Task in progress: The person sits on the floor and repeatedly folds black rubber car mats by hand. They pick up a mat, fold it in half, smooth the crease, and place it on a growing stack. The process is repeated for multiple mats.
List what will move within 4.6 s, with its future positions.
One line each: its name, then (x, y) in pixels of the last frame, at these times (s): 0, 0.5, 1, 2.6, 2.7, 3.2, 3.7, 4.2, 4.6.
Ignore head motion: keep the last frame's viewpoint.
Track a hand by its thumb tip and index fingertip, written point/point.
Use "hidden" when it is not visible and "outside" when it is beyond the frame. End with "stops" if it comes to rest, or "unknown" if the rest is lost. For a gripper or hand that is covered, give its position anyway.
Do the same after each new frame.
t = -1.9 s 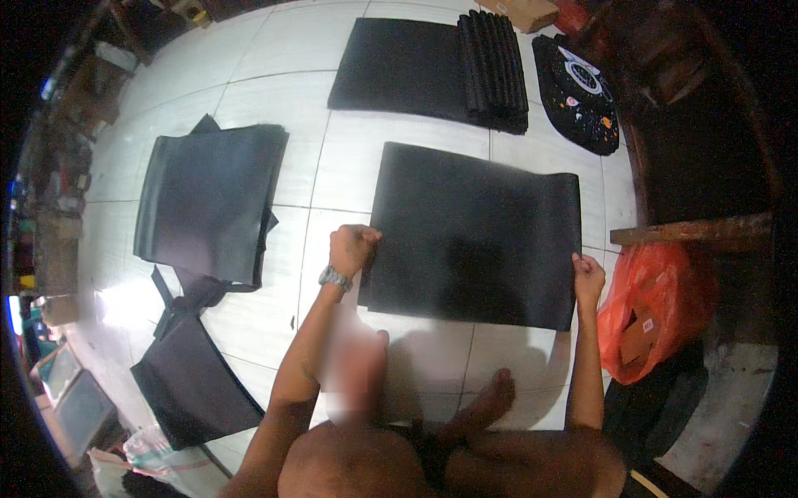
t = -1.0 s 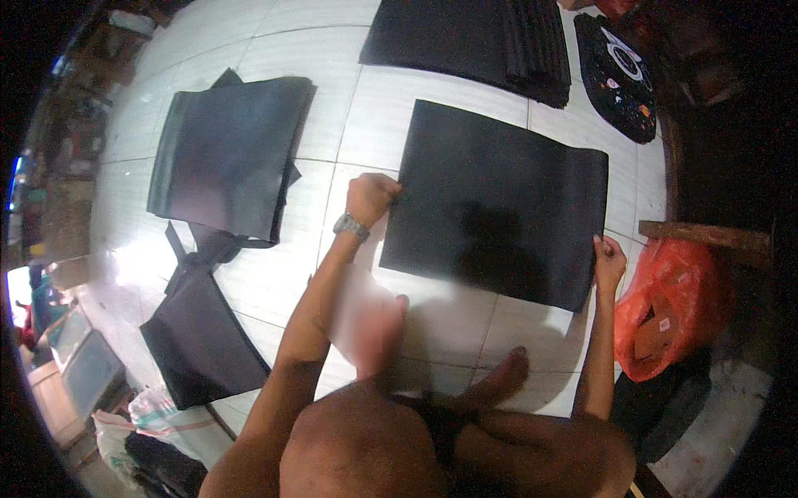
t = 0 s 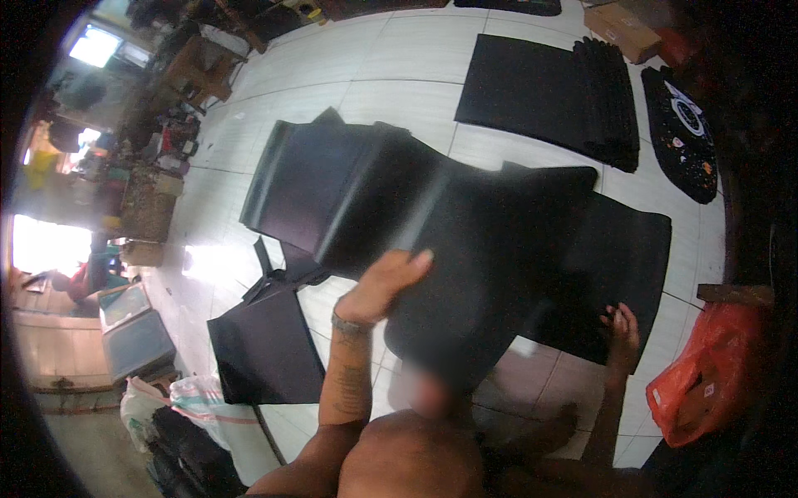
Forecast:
black rubber mat: (455, 243) (509, 273) (505, 268) (551, 291) (550, 291) (552, 293) (547, 297) (549, 295) (540, 287)
left hand: (421, 268)/(426, 271) (421, 259)/(411, 242) (425, 238)/(416, 232) (426, 278)/(418, 275) (425, 281)/(418, 278) (414, 287)/(422, 283) (414, 272)/(411, 272) (438, 336)/(434, 329) (428, 327)/(426, 317)
right hand: (622, 315)/(619, 304) (583, 335)/(594, 329) (580, 336)/(591, 332) (597, 341)/(604, 342) (593, 352)/(598, 351) (586, 367)/(589, 371) (571, 377)/(573, 383) (572, 382)/(578, 382) (582, 353)/(584, 360)

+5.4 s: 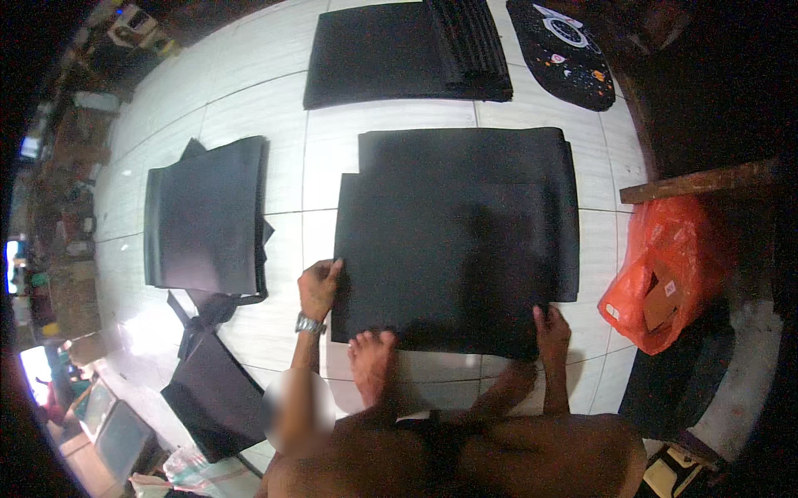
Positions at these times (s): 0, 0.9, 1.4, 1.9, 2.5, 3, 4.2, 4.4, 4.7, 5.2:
black rubber mat: (445, 264) (450, 251) (461, 233) (459, 236) (461, 236) (457, 240) stops
left hand: (338, 263)/(333, 266) (524, 246)/(542, 220) (537, 252)/(542, 214) (541, 260)/(544, 215) (543, 235)/(541, 213) (539, 218)/(540, 200) (545, 216)/(544, 199) stops
right hand: (537, 307)/(543, 309) (537, 319)/(536, 318) (523, 348)/(524, 355) (529, 313)/(533, 315) (537, 315)/(535, 317) (524, 350)/(522, 339) (536, 299)/(536, 309) (534, 314)/(534, 314) (531, 329)/(529, 326) (519, 364)/(516, 360)

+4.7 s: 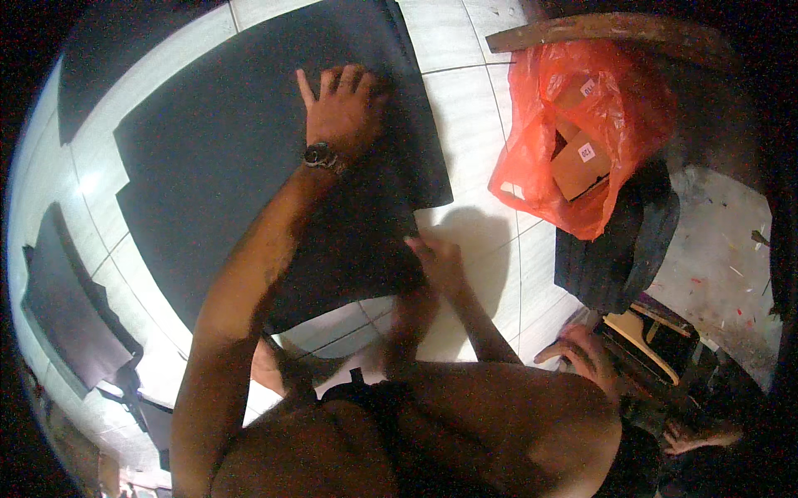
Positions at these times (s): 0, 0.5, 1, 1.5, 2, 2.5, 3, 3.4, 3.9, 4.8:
black rubber mat: (272, 181) (272, 179) (271, 178) (268, 176) (267, 177) (273, 204) (270, 203) (271, 210) (257, 202) (272, 145)
left hand: (381, 99)/(369, 75) (378, 95)/(368, 75) (379, 98)/(367, 76) (378, 98)/(366, 79) (379, 98)/(365, 78) (384, 98)/(366, 77) (172, 262)/(144, 261) (179, 286)/(170, 291) (153, 282)/(161, 280) (169, 227)/(168, 226)
right hand: (410, 242)/(408, 236) (417, 275)/(413, 269) (401, 250)/(416, 257) (395, 191)/(402, 203) (405, 255)/(409, 235) (421, 249)/(419, 238) (415, 222)/(418, 215) (394, 186)/(405, 181) (408, 162)/(417, 156) (418, 82)/(430, 80)

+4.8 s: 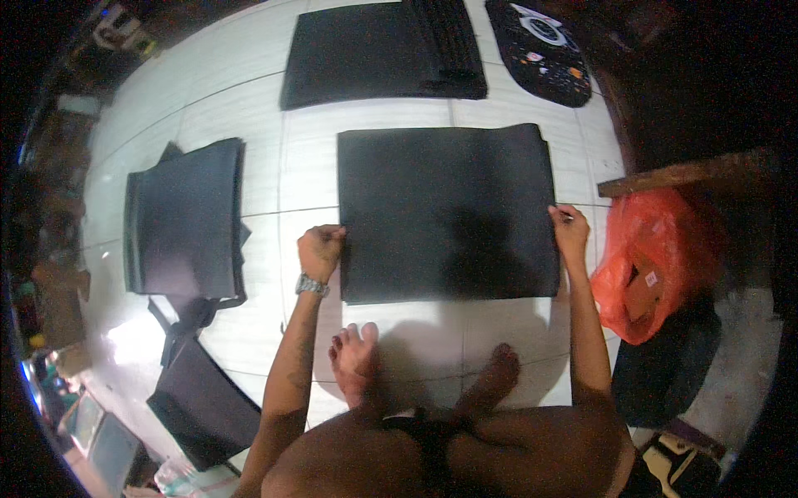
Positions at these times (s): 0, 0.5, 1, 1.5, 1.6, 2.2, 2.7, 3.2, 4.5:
left hand: (340, 229)/(337, 229) (341, 230)/(335, 228) (345, 233)/(338, 230) (353, 246)/(339, 231) (362, 260)/(346, 232) (371, 309)/(379, 294) (366, 290)/(359, 267) (336, 190)/(328, 184) (361, 207)/(346, 206)
right hand: (551, 207)/(557, 209) (553, 209)/(557, 209) (552, 215)/(563, 214) (552, 218)/(562, 225) (553, 218)/(564, 222) (550, 224)/(562, 224) (552, 227)/(561, 229) (547, 217)/(555, 218) (554, 237)/(560, 249)

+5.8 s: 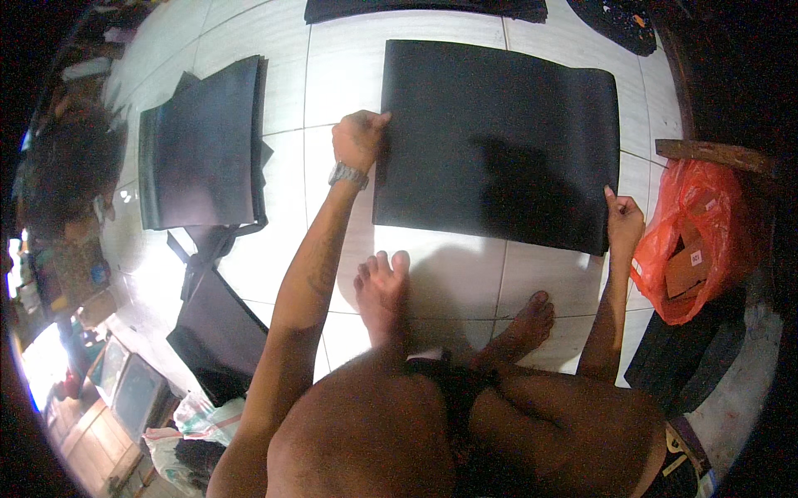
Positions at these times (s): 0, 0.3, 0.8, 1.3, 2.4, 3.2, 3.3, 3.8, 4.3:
left hand: (388, 115)/(377, 123) (386, 112)/(376, 118) (387, 112)/(378, 116) (395, 114)/(379, 110) stops

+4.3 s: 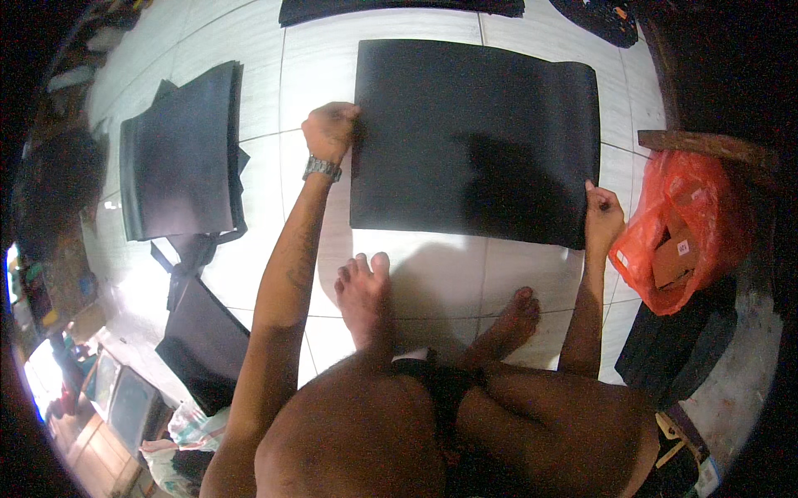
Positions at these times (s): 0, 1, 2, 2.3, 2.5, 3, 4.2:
left hand: (355, 107)/(349, 107) (395, 130)/(371, 101) (397, 128)/(380, 100) unknown
right hand: (590, 185)/(594, 192) (558, 171)/(585, 155) (538, 138)/(559, 115) (548, 141)/(580, 127) (547, 142)/(582, 128) (620, 241)/(622, 235) (582, 247)/(571, 245)

